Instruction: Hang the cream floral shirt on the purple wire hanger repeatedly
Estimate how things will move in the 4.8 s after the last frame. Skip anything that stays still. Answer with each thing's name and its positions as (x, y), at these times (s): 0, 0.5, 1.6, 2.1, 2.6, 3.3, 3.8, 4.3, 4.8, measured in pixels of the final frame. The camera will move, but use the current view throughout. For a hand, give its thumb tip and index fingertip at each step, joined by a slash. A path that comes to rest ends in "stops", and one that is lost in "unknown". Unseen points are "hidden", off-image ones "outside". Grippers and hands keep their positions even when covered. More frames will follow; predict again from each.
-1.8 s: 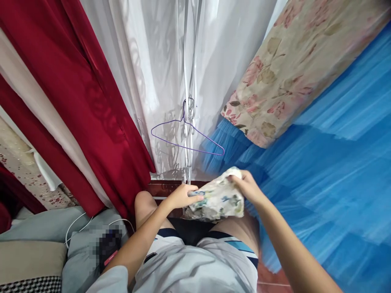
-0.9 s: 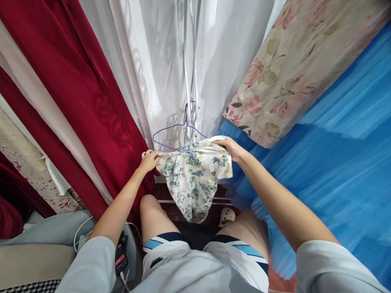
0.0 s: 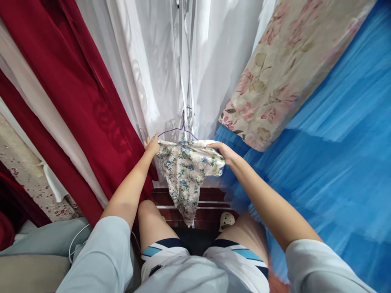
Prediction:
cream floral shirt: (188, 173) (188, 176) (173, 203) (192, 172) (194, 178) (199, 175) (199, 173) (197, 174) (196, 174)
purple wire hanger: (185, 136) (184, 139) (186, 165) (193, 131) (195, 141) stops
left hand: (159, 145)/(160, 136) (160, 136)/(159, 136) (205, 153)/(210, 153) (165, 167)/(166, 163) (171, 188)/(171, 186) (189, 196)/(185, 188) (198, 199)/(202, 199) (195, 178)/(198, 177) (180, 137)/(182, 139)
right hand: (207, 148)/(204, 148) (217, 144)/(219, 151) (223, 175)/(219, 181) (226, 139)/(224, 144) (209, 177)/(210, 177) (197, 194)/(195, 200) (201, 167)/(201, 171) (200, 148)/(198, 152) (196, 160)/(195, 166)

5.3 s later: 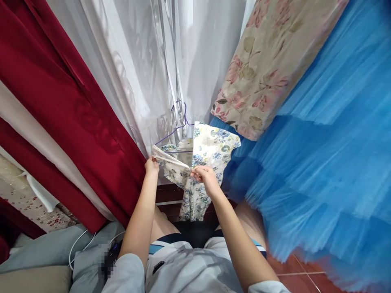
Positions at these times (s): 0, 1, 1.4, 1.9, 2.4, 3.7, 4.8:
cream floral shirt: (200, 163) (205, 195) (206, 198) (184, 182) (188, 175) (190, 173) hidden
left hand: (153, 153)/(152, 157) (210, 165)/(214, 165) (202, 201)/(203, 200) (151, 166)/(149, 165) (164, 145)/(168, 142) (143, 149)/(147, 149) unknown
right hand: (193, 170)/(193, 175) (219, 163)/(199, 171) (206, 175)/(205, 175) (203, 152)/(200, 146) (214, 150)/(208, 143) unknown

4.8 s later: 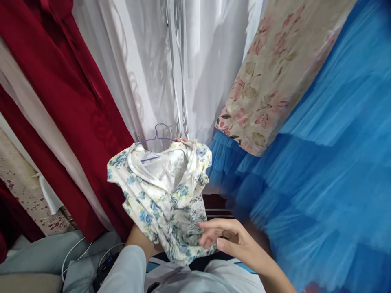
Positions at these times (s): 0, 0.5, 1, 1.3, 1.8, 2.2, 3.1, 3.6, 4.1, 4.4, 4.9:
cream floral shirt: hidden hidden (178, 191) (180, 192) (182, 183) (184, 184) (183, 173) (196, 211) (221, 206) (214, 181) (194, 186)
right hand: (215, 243)/(200, 226) (206, 234)/(195, 231) (191, 203)/(193, 207) (191, 205)/(196, 214) (186, 190)/(190, 198) (182, 151)/(182, 155) (179, 188)/(181, 189) (190, 208)/(189, 196) (222, 183)/(229, 185) (213, 146)/(216, 146) (200, 150)/(201, 151)

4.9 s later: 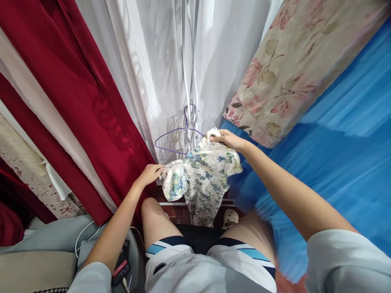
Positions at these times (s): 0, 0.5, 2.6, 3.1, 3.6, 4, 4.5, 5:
cream floral shirt: (202, 177) (193, 171) (190, 185) (190, 170) (200, 166) (200, 171) (194, 173) (194, 169)
purple wire hanger: (185, 140) (187, 138) hidden hidden (202, 120) (201, 123) (199, 131) (199, 131)
left hand: (166, 170)/(162, 174) (160, 133)/(164, 127) unknown
right hand: (210, 140)/(211, 140) (212, 142)/(210, 141) (236, 175)/(229, 172) (252, 145)/(242, 149) (253, 139)/(244, 144) (251, 139)/(241, 142) (208, 192)/(206, 200) (201, 185)/(206, 198)

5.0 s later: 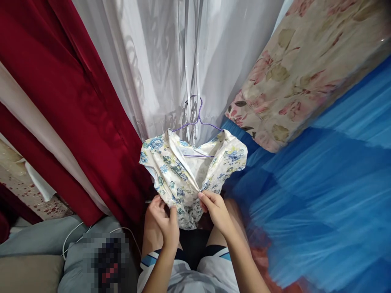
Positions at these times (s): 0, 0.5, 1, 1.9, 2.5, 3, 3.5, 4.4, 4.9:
cream floral shirt: (192, 175) (200, 169) (197, 169) (201, 162) (213, 173) (212, 209) (203, 201) (197, 178) (217, 178)
left hand: (177, 205)/(164, 195) (200, 199)/(202, 200) (201, 197)/(204, 194) (151, 146)/(154, 150) (198, 168)/(203, 171) (217, 174)/(218, 177) (168, 190)/(162, 188) (176, 139)/(176, 141) (166, 141)/(168, 141)
right hand: (199, 193)/(204, 208) (203, 169)/(206, 178) (208, 135)/(208, 142) (198, 169)/(199, 179) (216, 185)/(217, 193) (209, 189)/(208, 190) (219, 180)/(219, 182) (236, 156)/(244, 135) unknown

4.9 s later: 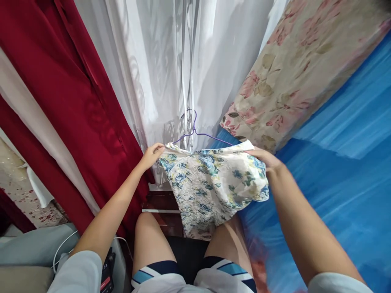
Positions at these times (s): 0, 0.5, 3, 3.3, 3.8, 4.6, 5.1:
cream floral shirt: (211, 184) (199, 182) hidden hidden hidden (185, 179) (191, 181)
purple wire hanger: (197, 143) (195, 143) hidden hidden hidden (181, 147) (181, 147)
left hand: (164, 148)/(166, 149) (156, 152)/(157, 155) unknown

